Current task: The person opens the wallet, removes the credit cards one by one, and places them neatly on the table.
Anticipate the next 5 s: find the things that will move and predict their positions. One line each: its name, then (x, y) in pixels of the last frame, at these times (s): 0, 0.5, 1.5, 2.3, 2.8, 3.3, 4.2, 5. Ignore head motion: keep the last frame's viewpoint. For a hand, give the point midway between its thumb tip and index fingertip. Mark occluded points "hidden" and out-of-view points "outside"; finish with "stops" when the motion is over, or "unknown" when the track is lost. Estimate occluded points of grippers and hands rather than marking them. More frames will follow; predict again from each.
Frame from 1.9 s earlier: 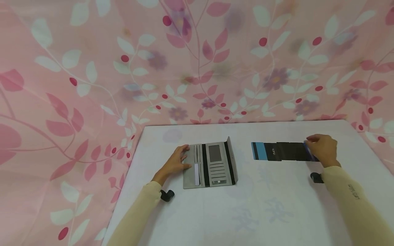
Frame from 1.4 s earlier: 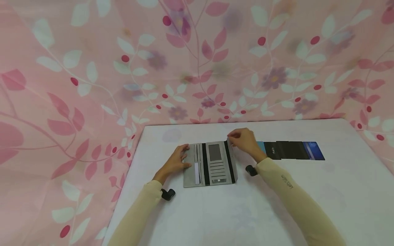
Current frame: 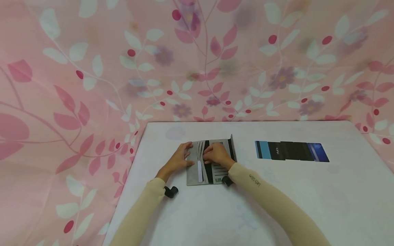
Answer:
plain black card: hidden hidden (217, 158) (256, 141) (313, 144) (339, 153) (334, 154) (335, 154)
right hand: (202, 156) (202, 157) (219, 154) (261, 138) (319, 141) (348, 149) (335, 151) (216, 152)

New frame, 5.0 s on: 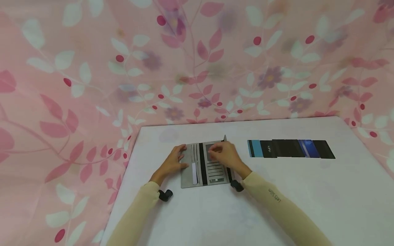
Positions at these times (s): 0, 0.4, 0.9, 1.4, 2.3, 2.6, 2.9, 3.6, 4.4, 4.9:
white card with black stripe: (195, 174) (195, 174) (195, 174) (195, 174) (194, 173) (194, 173) (194, 173) (198, 172) (212, 162) (249, 161)
right hand: (208, 153) (197, 171) (197, 171) (194, 170) (192, 168) (190, 167) (191, 166) (198, 163) (215, 156) (253, 156)

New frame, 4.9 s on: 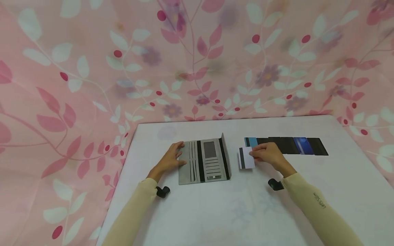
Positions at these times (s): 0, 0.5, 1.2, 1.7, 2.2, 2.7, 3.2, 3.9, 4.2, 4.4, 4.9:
white card with black stripe: (246, 158) (256, 165) stops
right hand: (251, 153) (259, 160) (259, 163) (228, 154) (193, 168) (195, 167) (195, 166) (193, 164) (194, 166) (194, 166) (200, 159)

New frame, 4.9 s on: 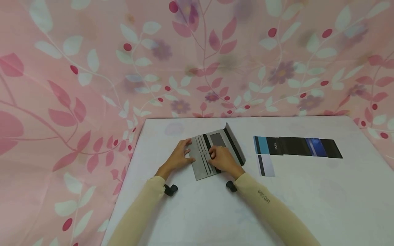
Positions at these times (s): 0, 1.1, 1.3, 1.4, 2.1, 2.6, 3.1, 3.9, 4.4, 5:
plain black card: hidden (205, 164) (205, 163) (205, 164) (211, 162) (229, 156) (266, 158) (282, 165) stops
right hand: (207, 158) (205, 161) (204, 161) (204, 161) (211, 158) (233, 151) (271, 154) (287, 163) (283, 163) (219, 156)

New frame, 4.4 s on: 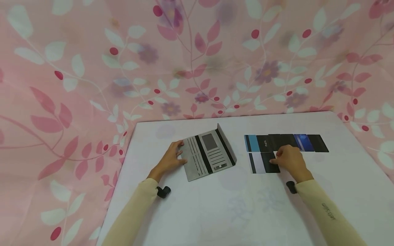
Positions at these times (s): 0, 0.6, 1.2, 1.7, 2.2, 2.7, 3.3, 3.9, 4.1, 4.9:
black VIP card: hidden hidden hidden hidden hidden (205, 163) (206, 162) (209, 164) (209, 167) (211, 159)
right hand: (272, 159) (210, 156) (201, 162) (199, 161) (198, 161) (201, 161) (205, 158) (210, 158) (212, 162) (214, 153)

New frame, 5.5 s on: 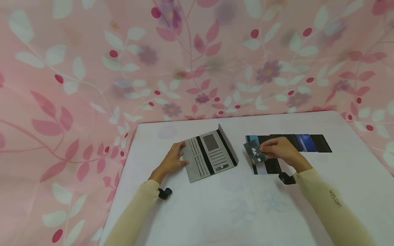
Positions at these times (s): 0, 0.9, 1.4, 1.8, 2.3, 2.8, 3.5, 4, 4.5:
black VIP card: (255, 152) (287, 162) stops
left hand: (185, 153) (185, 153) (185, 153) (188, 150) (185, 152) (187, 159) (197, 153) (195, 155) (194, 157)
right hand: (260, 148) (294, 162) (291, 163) (245, 163) (230, 143) (222, 132) (213, 142) (208, 142) (207, 143)

